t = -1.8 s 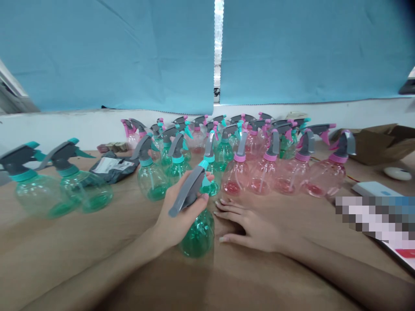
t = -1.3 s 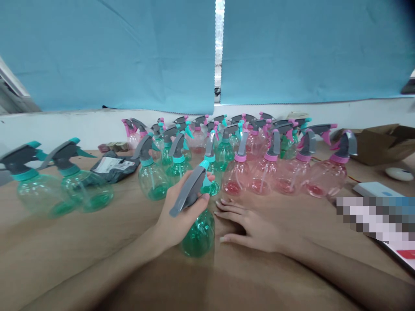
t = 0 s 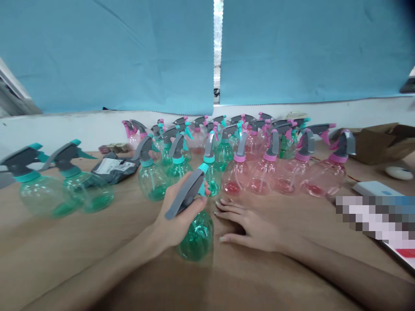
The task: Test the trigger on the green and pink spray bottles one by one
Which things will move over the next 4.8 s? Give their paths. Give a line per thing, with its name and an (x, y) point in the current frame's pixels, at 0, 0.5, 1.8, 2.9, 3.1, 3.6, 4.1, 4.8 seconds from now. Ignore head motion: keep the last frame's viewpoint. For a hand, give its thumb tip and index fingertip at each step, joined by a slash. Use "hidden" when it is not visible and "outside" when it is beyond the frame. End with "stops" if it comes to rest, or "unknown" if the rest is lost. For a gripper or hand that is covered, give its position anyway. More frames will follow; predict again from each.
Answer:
green spray bottle with grey trigger: (193, 218) (196, 217) (110, 204) (119, 179) stops
green spray bottle with grey trigger: (152, 173) (152, 173) (152, 173) (152, 173) (152, 173) (151, 178) (132, 219) (182, 229)
left hand: (205, 195)/(208, 191) (207, 193)/(209, 177) (54, 223)/(63, 207) (92, 236)/(100, 224) (103, 232)/(110, 221) (111, 232)/(118, 221) (132, 205)/(127, 181) (193, 205)/(198, 187)
right hand: (226, 244)/(216, 212) (224, 244)/(215, 213) (82, 222)/(114, 190) (116, 195)/(130, 181) (140, 189)/(154, 171) (136, 185)/(157, 171) (120, 233)/(144, 206) (203, 244)/(207, 219)

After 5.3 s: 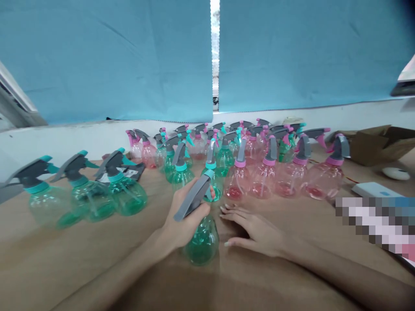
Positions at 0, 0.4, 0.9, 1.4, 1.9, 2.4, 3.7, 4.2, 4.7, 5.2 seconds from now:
green spray bottle with grey trigger: (199, 224) (206, 217) (208, 218) (205, 219) stops
left hand: (206, 205)/(213, 199) (209, 202)/(215, 188) (207, 199)/(213, 184) (209, 200)/(213, 186) (209, 200)/(213, 189) (207, 201)/(209, 197) (209, 200)/(217, 177) (209, 199)/(217, 179) (207, 200)/(211, 196) (207, 197)/(211, 177)

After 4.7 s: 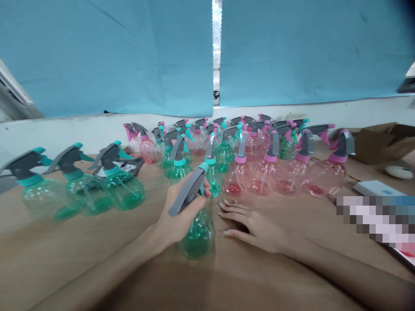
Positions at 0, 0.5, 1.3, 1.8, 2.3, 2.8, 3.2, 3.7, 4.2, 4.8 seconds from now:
left hand: (204, 196)/(209, 192) (205, 193)/(209, 172) (207, 192)/(211, 176) (207, 192)/(211, 176) (203, 194)/(207, 191) (205, 189)/(209, 175) (206, 189)/(208, 176) (207, 189)/(208, 176) (207, 189)/(208, 177) (203, 191)/(205, 192)

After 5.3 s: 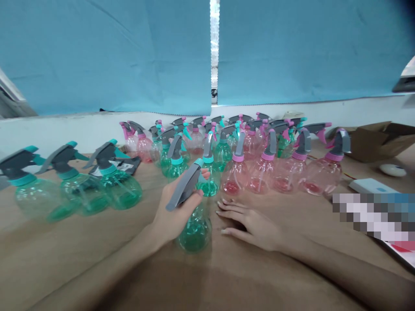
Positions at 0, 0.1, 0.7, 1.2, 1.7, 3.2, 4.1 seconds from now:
green spray bottle with grey trigger: (191, 211) (191, 211) (192, 211) (180, 217) (141, 213) (150, 176) (150, 176)
green spray bottle with grey trigger: (177, 163) (177, 163) (177, 163) (177, 163) (177, 163) (177, 163) (178, 175)
left hand: (202, 190)/(207, 170) (202, 189)/(207, 170) (201, 188)/(202, 168) (189, 194)/(190, 175) (129, 212)/(121, 183) (126, 224)/(130, 216) (129, 229)/(132, 224)
right hand: (226, 235)/(216, 213) (226, 235)/(216, 213) (224, 235)/(215, 215) (174, 254)/(186, 209) (124, 236)/(143, 203) (167, 189)/(178, 176) (168, 180)/(186, 166)

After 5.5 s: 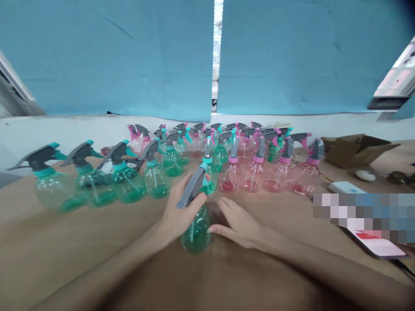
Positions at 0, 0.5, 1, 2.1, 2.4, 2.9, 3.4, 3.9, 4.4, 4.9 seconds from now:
left hand: (203, 193)/(208, 184) (203, 190)/(208, 189) (206, 190)/(213, 179) (207, 190)/(213, 180) (206, 189)/(211, 182) (203, 190)/(209, 188) (208, 190)/(212, 177) stops
right hand: (208, 231)/(207, 205) (220, 231)/(213, 208) (220, 226)/(214, 206) stops

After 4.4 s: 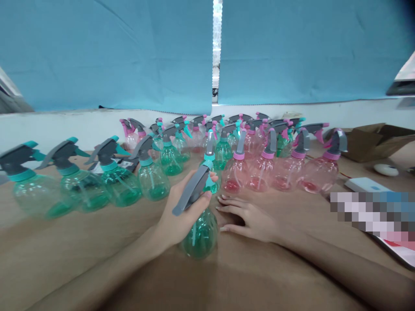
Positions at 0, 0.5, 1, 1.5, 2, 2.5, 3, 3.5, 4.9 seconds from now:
left hand: (210, 194)/(216, 178) (209, 193)/(215, 181) (209, 192)/(212, 193) (209, 192)/(215, 178) (212, 199)/(218, 175) (213, 198)/(217, 175) (211, 199)/(217, 175) (207, 203)/(211, 193) (211, 197)/(218, 177)

